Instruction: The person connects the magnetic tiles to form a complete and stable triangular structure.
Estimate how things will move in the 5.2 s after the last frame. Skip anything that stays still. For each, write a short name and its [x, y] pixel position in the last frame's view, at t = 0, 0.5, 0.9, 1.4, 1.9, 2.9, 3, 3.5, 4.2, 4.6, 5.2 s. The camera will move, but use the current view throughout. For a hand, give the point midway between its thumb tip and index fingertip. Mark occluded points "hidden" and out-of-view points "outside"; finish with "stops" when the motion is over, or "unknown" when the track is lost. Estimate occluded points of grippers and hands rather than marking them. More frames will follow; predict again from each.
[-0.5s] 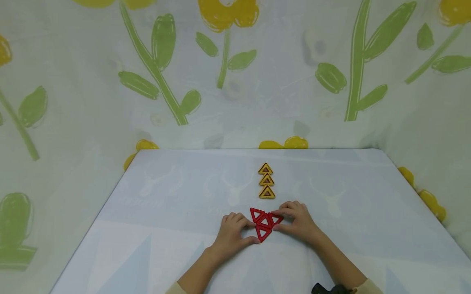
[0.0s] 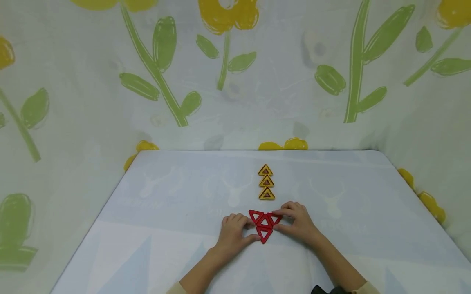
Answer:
left hand: [256, 232] [257, 223] [254, 219] [254, 218] [254, 216] [255, 215] [256, 216] [260, 216] [262, 217] [260, 215] [262, 219]

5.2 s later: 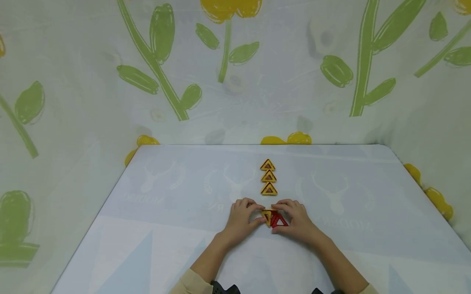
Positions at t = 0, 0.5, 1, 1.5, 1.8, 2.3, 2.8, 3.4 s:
red and yellow magnetic triangle tile assembly: [273, 219] [275, 218] [274, 218] [273, 217] [271, 217] [269, 216] [269, 209] hidden
right hand: [271, 220] [280, 220] [283, 221] [281, 219] [277, 218] [273, 218] [273, 214] unknown

